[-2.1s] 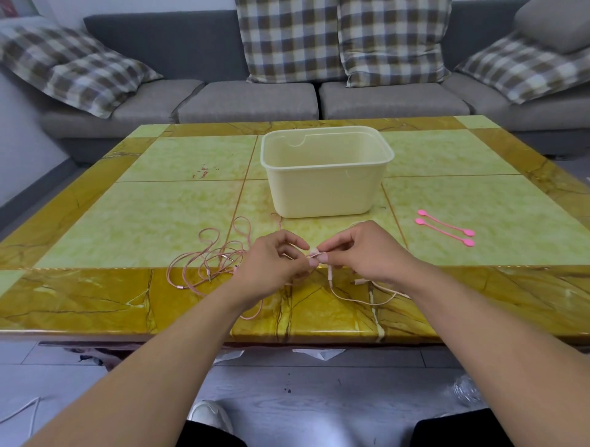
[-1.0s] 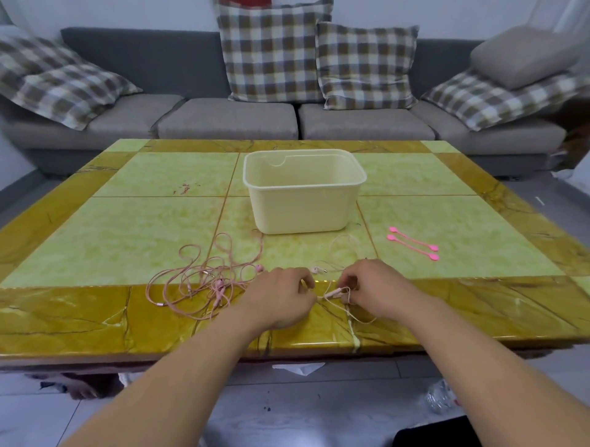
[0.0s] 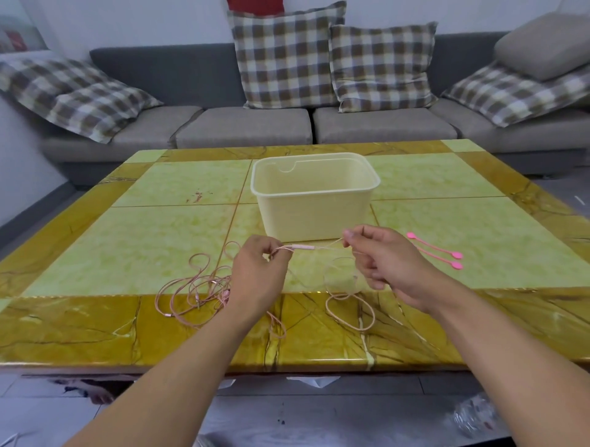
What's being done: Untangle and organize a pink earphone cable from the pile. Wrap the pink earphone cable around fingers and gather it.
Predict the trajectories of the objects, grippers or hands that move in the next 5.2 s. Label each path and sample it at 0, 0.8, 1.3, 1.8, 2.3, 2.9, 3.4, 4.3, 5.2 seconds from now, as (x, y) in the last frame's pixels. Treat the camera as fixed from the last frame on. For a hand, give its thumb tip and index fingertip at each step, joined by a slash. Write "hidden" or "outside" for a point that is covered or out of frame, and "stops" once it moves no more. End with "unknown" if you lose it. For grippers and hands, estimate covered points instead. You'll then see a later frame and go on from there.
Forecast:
pale pink earphone cable: (332, 275) (322, 288) (332, 288) (352, 278) (341, 288) (402, 230) (400, 304) (368, 294) (359, 290)
left hand: (287, 246)/(282, 261) (298, 255)/(285, 265) (302, 252)/(295, 270) (320, 247)/(316, 274) (317, 243)/(324, 256) (342, 269)/(339, 290) (281, 240)/(287, 268) (336, 250)/(343, 278) (316, 255)/(339, 295)
right hand: (343, 234)/(345, 249) (377, 249)/(390, 260) (398, 235)/(409, 244) (401, 199)/(388, 210) (373, 245)/(385, 213) (542, 91)/(503, 113) (409, 239)/(419, 240) (347, 242)/(343, 249) (347, 242)/(345, 252)

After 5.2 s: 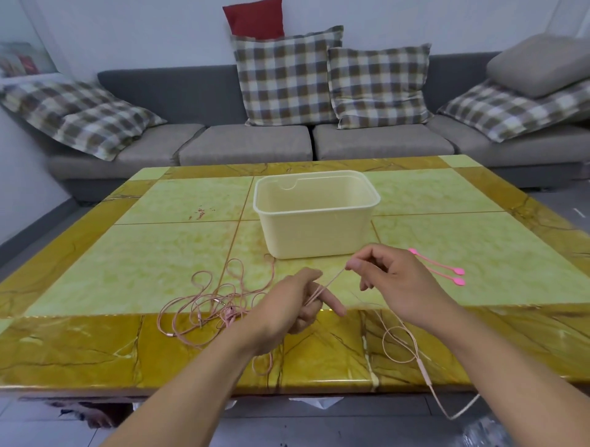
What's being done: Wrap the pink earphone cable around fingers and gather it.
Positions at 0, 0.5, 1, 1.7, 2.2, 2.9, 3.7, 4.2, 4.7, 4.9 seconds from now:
pale pink earphone cable: (361, 309) (309, 302) (359, 310) (341, 310) (313, 283) (326, 273) (321, 283) (286, 270) (321, 293) (325, 290)
left hand: (318, 273)/(342, 314) (292, 258)/(289, 232) (333, 260)/(369, 301) (317, 289)/(351, 303) (307, 254)/(320, 239) (325, 250)/(330, 277) (324, 260)/(335, 309) (273, 245)/(294, 232) (321, 262)/(325, 315) (326, 264)/(318, 307)
right hand: (349, 260)/(347, 270) (317, 313)/(305, 318) (344, 257)/(347, 261) (338, 272)/(337, 283) (323, 297)/(312, 302) (349, 251)/(346, 254) (348, 249)/(344, 265) (302, 312)/(291, 314) (326, 284)/(329, 287) (330, 285)/(327, 280)

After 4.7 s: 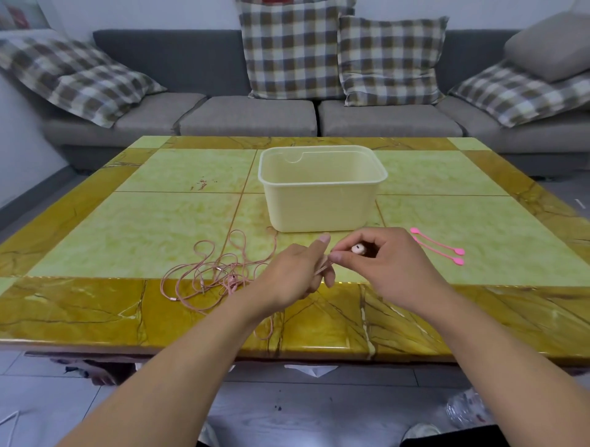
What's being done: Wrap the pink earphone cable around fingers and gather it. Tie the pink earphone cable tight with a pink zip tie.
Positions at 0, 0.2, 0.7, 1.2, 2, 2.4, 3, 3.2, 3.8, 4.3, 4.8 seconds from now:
pale pink earphone cable: (325, 263) (329, 260) (341, 270) (335, 285) (336, 260) (349, 277) (357, 274) (365, 270) (343, 249) (335, 260) (331, 258)
bright pink cable tie: (437, 252) (437, 252) (437, 252) (437, 252) (437, 252) (437, 252) (437, 252) (437, 252) (426, 250) (331, 257) (348, 255)
left hand: (326, 233)/(328, 285) (331, 235)/(322, 276) (336, 239)/(322, 275) (337, 242)/(322, 279) (368, 258)/(351, 249) (371, 289)/(338, 291) (354, 260)/(351, 289) (355, 255)/(354, 284) (333, 237)/(332, 269) (336, 262)/(336, 285) (322, 239)/(337, 276)
right hand: (331, 254)/(334, 258) (334, 255)/(331, 250) (338, 252)/(338, 267) (325, 267)/(334, 276) (341, 256)/(339, 273) (351, 264)/(352, 277) (366, 262)/(370, 267) (371, 258)/(368, 268) (446, 256)/(440, 252) (337, 248)/(339, 252) (334, 252)/(328, 257)

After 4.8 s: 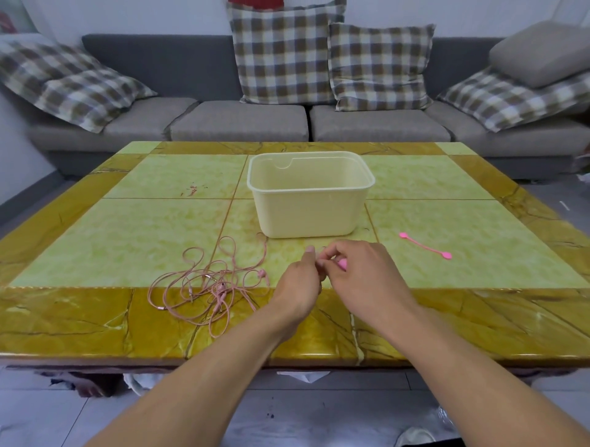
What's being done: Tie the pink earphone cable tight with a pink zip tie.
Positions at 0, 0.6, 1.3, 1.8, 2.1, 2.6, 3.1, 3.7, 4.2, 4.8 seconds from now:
pale pink earphone cable: (320, 265) (320, 247) (329, 308) (327, 296) (328, 272) (337, 266) (317, 280) (316, 250) (309, 251) (312, 281)
bright pink cable tie: (334, 263) (317, 257) (320, 285) (320, 276) (319, 254) (327, 249) (310, 262) (305, 249) (304, 242) (320, 258)
left hand: (310, 246)/(326, 282) (315, 233)/(326, 261) (331, 290)/(304, 314) (316, 268)/(315, 301) (317, 252)/(323, 274) (324, 248)/(321, 242) (320, 264)/(326, 263) (311, 240)/(314, 237) (313, 240)/(322, 242) (324, 254)/(335, 261)
right hand: (322, 258)/(316, 264) (324, 268)/(316, 261) (321, 284)/(315, 278) (322, 288)/(320, 272) (323, 257)/(331, 247) (334, 240)/(350, 239) (326, 262)/(320, 260) (313, 260)/(307, 244) (320, 252)/(312, 239) (342, 270)/(311, 276)

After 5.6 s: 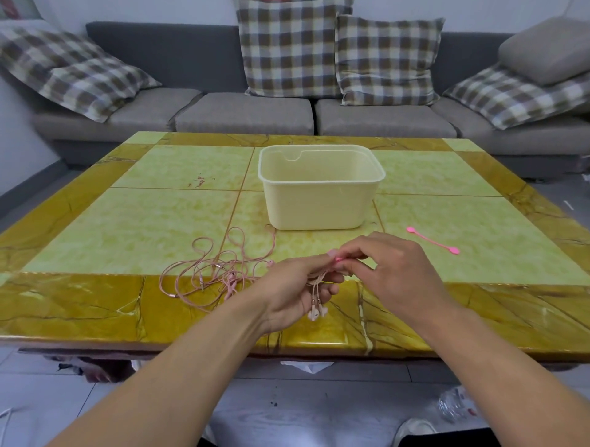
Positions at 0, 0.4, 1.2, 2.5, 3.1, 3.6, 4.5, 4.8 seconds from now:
pale pink earphone cable: (321, 281) (318, 278) (329, 279) (337, 268) (342, 267) (334, 249) (332, 250) (332, 226)
bright pink cable tie: (336, 259) (332, 261) (339, 267) (340, 257) (342, 258) (331, 243) (331, 251) (331, 228)
left hand: (334, 256)/(347, 271) (326, 254)/(342, 273) (337, 274)/(349, 275) (342, 257)/(348, 258) (345, 252)/(350, 264) (330, 239)/(338, 244) (323, 239)/(322, 236) (311, 217)/(303, 209)
right hand: (338, 263)/(335, 253) (333, 266)/(337, 258) (339, 267)/(338, 260) (340, 269)/(351, 258) (348, 261)/(360, 256) (336, 266)/(347, 257) (340, 253)/(339, 248) (344, 223)/(341, 221)

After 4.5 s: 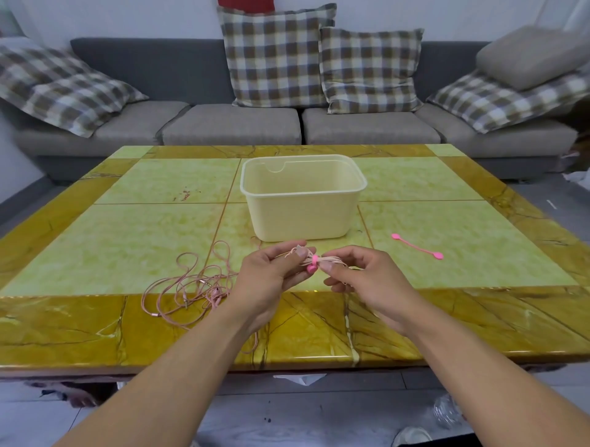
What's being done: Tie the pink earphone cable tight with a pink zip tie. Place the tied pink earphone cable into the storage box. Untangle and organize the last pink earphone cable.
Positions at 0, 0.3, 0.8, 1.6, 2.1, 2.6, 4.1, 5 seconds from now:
pale pink earphone cable: (315, 261) (315, 237) (298, 183) (306, 226) (313, 216) (313, 216) hidden hidden
darker pink earphone cable: (194, 289) (194, 289) (194, 289) (194, 289) (194, 289) (194, 289) (273, 270) (327, 294)
bright pink cable tie: (314, 263) (314, 240) (296, 187) (304, 229) (316, 216) (316, 216) hidden hidden
cream plastic storage box: (302, 197) (302, 197) (302, 197) (318, 216) (317, 209) (310, 200) (303, 195) (303, 195)
left hand: (305, 251)/(305, 248) (293, 229)/(285, 221) (273, 203)/(279, 211) (284, 260)/(287, 258) (282, 248)/(286, 248) (273, 215)/(266, 220) (214, 280)/(219, 289) (325, 271)/(314, 291)
right hand: (322, 264)/(321, 259) (325, 235)/(322, 232) (299, 178)/(300, 181) (309, 217)/(311, 217) (322, 217)/(332, 196) (335, 191)/(323, 180) (349, 224)/(348, 234) (373, 227)/(371, 232)

